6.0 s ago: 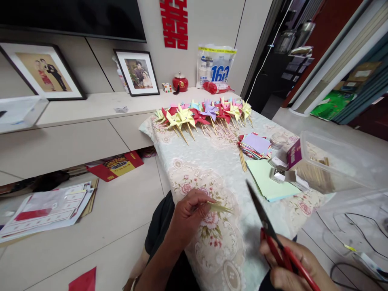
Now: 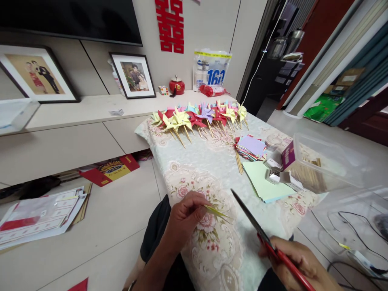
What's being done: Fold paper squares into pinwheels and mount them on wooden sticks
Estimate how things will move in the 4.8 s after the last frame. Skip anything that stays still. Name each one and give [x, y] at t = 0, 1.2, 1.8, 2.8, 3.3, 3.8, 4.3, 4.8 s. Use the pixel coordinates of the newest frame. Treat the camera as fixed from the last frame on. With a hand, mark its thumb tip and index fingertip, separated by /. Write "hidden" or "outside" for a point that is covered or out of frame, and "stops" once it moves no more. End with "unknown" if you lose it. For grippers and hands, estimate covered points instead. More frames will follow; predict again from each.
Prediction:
red-handled scissors: [270, 246] [264, 180] stops
yellow paper square: [215, 212] [218, 171] [220, 175] [220, 175] [217, 176] [216, 179] [213, 181] [216, 182]
left hand: [207, 208]/[209, 208] [214, 170]/[211, 164] [215, 172]/[218, 172] [219, 177]/[218, 171] [219, 178]/[218, 173] [211, 171]/[218, 173] [208, 169]/[217, 173] [211, 171]/[217, 175]
right hand: [274, 267]/[270, 277] [235, 175]/[232, 177] [223, 171]/[219, 168] [223, 174]/[220, 165] [223, 172]/[221, 165] [225, 169]/[222, 165] [223, 175]/[233, 152] [225, 175]/[220, 175]

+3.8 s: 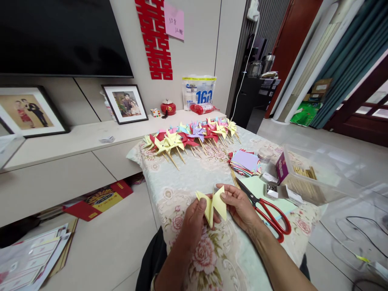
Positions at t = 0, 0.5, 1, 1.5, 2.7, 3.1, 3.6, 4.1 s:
yellow paper square: [212, 205] [210, 208] [213, 209] [212, 207] [214, 207] [220, 195] [216, 195] [213, 199]
left hand: [206, 198]/[214, 196] [203, 195]/[213, 196] [206, 197]/[213, 198] [203, 197]/[214, 198] [216, 209]/[216, 209] [210, 197]/[216, 192] [221, 194]/[217, 188] [216, 194]/[215, 190]
right hand: [221, 194]/[217, 187] [219, 198]/[227, 172] [222, 199]/[216, 200] [221, 198]/[220, 200] [217, 209]/[216, 199] [224, 196]/[225, 190] stops

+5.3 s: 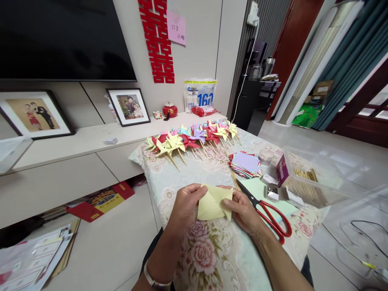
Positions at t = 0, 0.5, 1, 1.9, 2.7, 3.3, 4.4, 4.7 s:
yellow paper square: [215, 202] [218, 196] [221, 190] [214, 181] stops
left hand: [210, 188]/[208, 192] [206, 187]/[204, 192] [202, 189]/[205, 195] [218, 181]/[214, 177] [218, 182]/[214, 177] [220, 184]/[217, 179] [218, 183]/[214, 175] [216, 182]/[211, 173]
right hand: [223, 201]/[217, 189] [223, 198]/[222, 183] [229, 192]/[230, 176] [231, 193]/[226, 190] [226, 195]/[218, 193] [223, 195]/[218, 195] [226, 196]/[218, 195] [229, 195]/[219, 190]

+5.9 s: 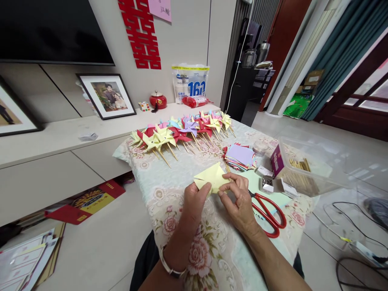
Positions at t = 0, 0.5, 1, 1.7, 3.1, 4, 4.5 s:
yellow paper square: [212, 177] [214, 178] [214, 179] [214, 179] [214, 201] [218, 200] [217, 193]
left hand: [213, 183]/[214, 186] [216, 184]/[216, 190] [219, 187]/[218, 181] [219, 188]/[219, 182] [206, 201]/[207, 200] [214, 198]/[218, 191] [218, 198]/[212, 196]
right hand: [222, 190]/[220, 193] [223, 189]/[222, 193] [222, 190]/[221, 193] [223, 189]/[221, 193] [218, 204]/[214, 176] [219, 204]/[215, 175] [220, 198]/[222, 169]

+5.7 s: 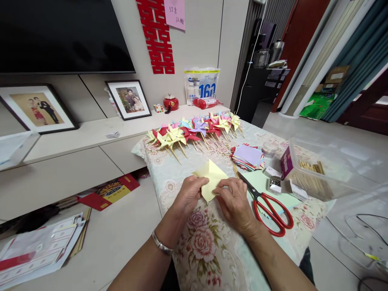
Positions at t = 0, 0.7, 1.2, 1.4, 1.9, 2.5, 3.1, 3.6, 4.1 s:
yellow paper square: [210, 179] [213, 182] [216, 185] [216, 185] [216, 185] [215, 186] [215, 199] [218, 200] [219, 199]
left hand: [212, 182]/[206, 182] [215, 188]/[214, 186] [217, 191]/[215, 187] [217, 191]/[214, 189] [218, 191]/[217, 188] [217, 192]/[218, 190] [210, 201]/[210, 200] [213, 202]/[214, 201] [216, 203]/[214, 199]
right hand: [222, 194]/[214, 192] [222, 193]/[221, 197] [224, 192]/[225, 198] [224, 193]/[225, 198] [224, 192]/[225, 198] [224, 192]/[225, 198] [222, 197]/[221, 171] stops

